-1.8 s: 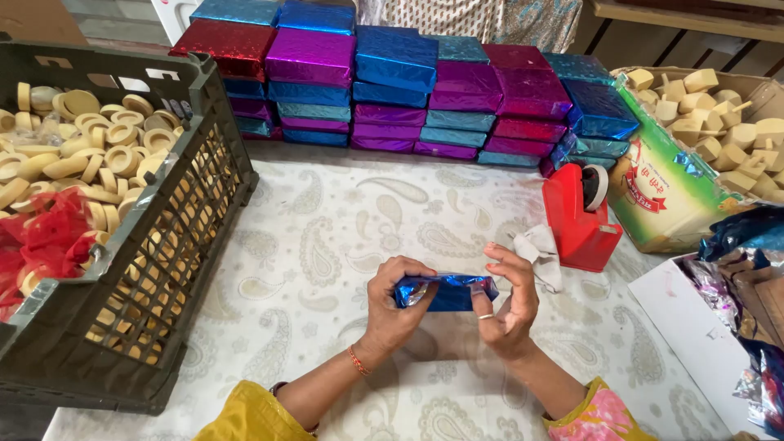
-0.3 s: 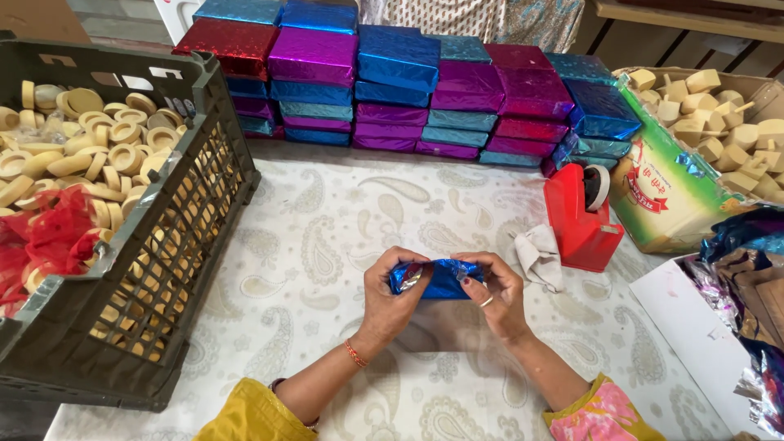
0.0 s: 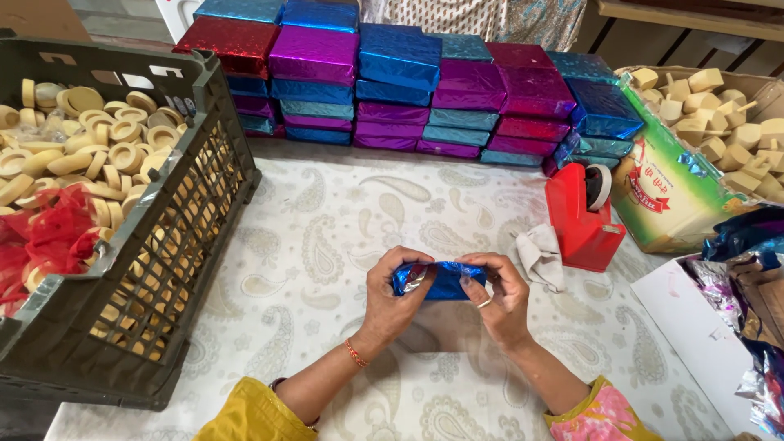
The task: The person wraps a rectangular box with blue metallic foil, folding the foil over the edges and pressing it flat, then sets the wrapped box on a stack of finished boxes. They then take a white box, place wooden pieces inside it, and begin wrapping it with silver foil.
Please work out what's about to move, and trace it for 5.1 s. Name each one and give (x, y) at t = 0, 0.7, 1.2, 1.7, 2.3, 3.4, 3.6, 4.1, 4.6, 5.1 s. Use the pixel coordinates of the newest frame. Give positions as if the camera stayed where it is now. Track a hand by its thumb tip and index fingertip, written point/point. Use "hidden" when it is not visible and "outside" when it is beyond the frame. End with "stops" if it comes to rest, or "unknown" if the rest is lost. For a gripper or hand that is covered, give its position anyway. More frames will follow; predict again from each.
left hand: (432, 272)/(428, 263) (439, 283)/(431, 271) (434, 291)/(421, 258) (412, 316)/(430, 289) (425, 295)/(424, 292) (432, 299)/(428, 293) (432, 299)/(417, 275) (423, 288)/(405, 255) (423, 299)/(395, 277) (424, 300)/(417, 297)

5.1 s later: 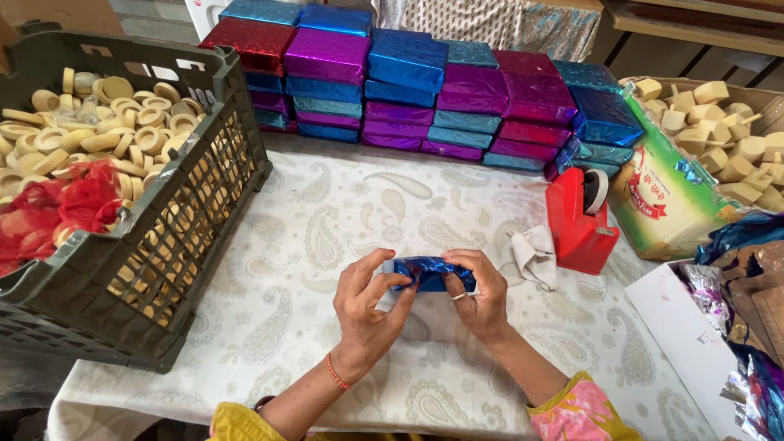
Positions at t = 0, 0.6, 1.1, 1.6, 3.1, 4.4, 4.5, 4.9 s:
left hand: (410, 286)/(403, 282) (409, 281)/(394, 258) (408, 282)/(402, 277) (412, 281)/(405, 268) (409, 281)/(404, 273) (413, 269)/(416, 261) (411, 270)/(416, 262) (412, 277)/(411, 262)

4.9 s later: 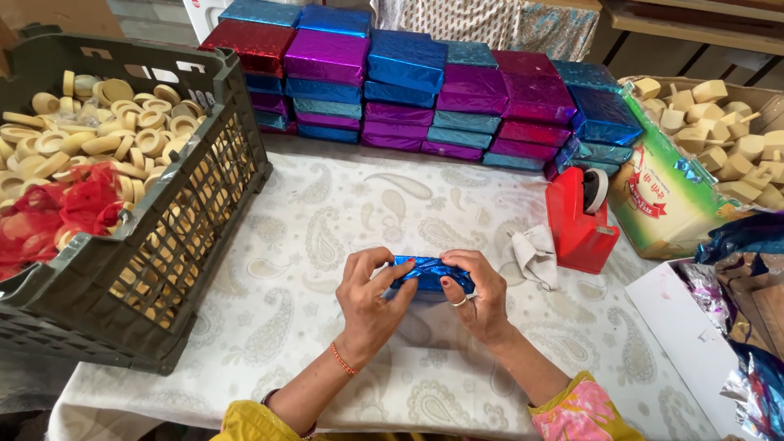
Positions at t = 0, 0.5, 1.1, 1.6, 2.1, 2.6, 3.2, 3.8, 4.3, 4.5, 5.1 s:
left hand: (411, 276)/(410, 261) (426, 292)/(412, 270) (422, 286)/(413, 270) (422, 271)/(410, 258) (421, 276)/(411, 265) (421, 281)/(410, 267) (420, 286)/(411, 272) stops
right hand: (442, 277)/(448, 259) (444, 278)/(448, 259) (439, 279)/(446, 254) (443, 272)/(463, 236) (472, 273)/(481, 261) (457, 278)/(462, 266) (471, 274)/(474, 253) (469, 267)/(472, 261) (466, 273)/(466, 267) (463, 271)/(466, 265) (471, 268)/(469, 258)

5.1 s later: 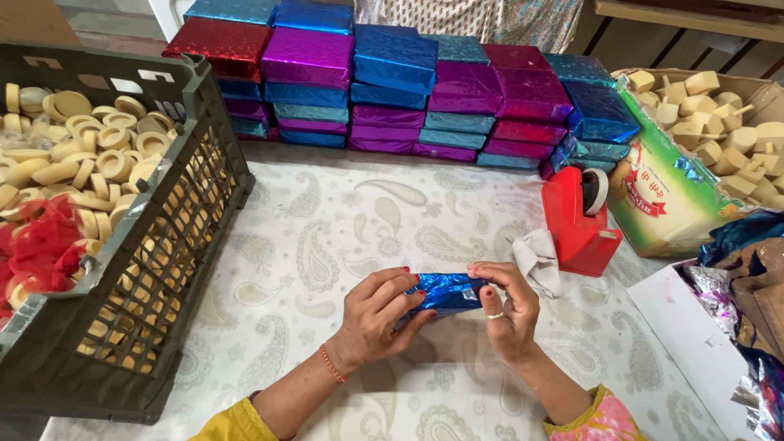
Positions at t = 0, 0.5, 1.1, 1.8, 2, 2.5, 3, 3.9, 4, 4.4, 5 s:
left hand: (431, 310)/(421, 298) (428, 306)/(419, 294) (429, 306)/(419, 294) (427, 304)/(416, 292) (427, 305)/(416, 291) (425, 302)/(415, 290) (426, 303)/(416, 290) (424, 302)/(415, 266) (426, 302)/(423, 269) (425, 301)/(425, 283) (424, 299)/(425, 283)
right hand: (481, 287)/(478, 275) (472, 302)/(491, 255) (472, 290)/(474, 265) (473, 289)/(478, 281) (471, 290)/(476, 284) (465, 298)/(467, 288) (469, 294)/(483, 272) (475, 289)/(471, 278) (467, 297)/(464, 283) (464, 295)/(471, 269) (461, 295)/(465, 291)

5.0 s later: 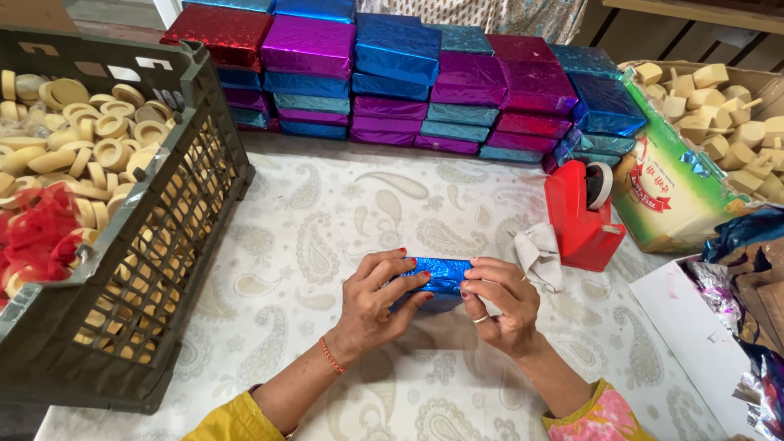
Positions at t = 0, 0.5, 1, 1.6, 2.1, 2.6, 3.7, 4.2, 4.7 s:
blue foil-wrapped box: (432, 282) (433, 272) (432, 272) (436, 273) (432, 275) (437, 269) (429, 264) (441, 270) (433, 273)
left hand: (426, 292)/(427, 276) (421, 278)/(418, 261) (421, 279)/(418, 261) (419, 286)/(425, 265) (416, 290)/(398, 245) (422, 288)/(417, 266) (415, 282)/(414, 261) (422, 293)/(424, 277) (417, 294)/(416, 278)
right hand: (463, 288)/(467, 284) (457, 281)/(454, 281) (474, 283)/(490, 268) (457, 284)/(475, 257) (461, 284)/(473, 263) (466, 276)/(471, 263) (478, 264)/(481, 255) (497, 249)/(500, 246) (609, 227)/(613, 225)

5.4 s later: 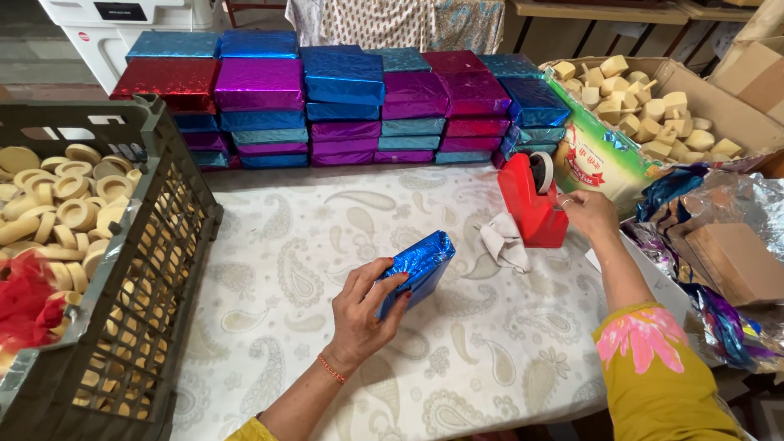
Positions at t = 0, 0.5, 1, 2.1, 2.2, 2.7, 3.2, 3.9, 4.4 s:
left hand: (406, 292)/(403, 276) (408, 295)/(404, 278) (407, 294)/(404, 277) (411, 293)/(407, 277) (410, 294)/(408, 276) (411, 296)/(409, 278) (409, 299)/(410, 280) (414, 298)/(414, 284) (416, 301)/(417, 286)
right hand: (560, 198)/(564, 201) (558, 199)/(557, 203) (563, 190)/(566, 190) (565, 215)/(573, 208) (565, 216)/(573, 211) (568, 208)/(564, 221) (563, 218)/(561, 223) (563, 229)/(560, 234) (470, 273)/(464, 279)

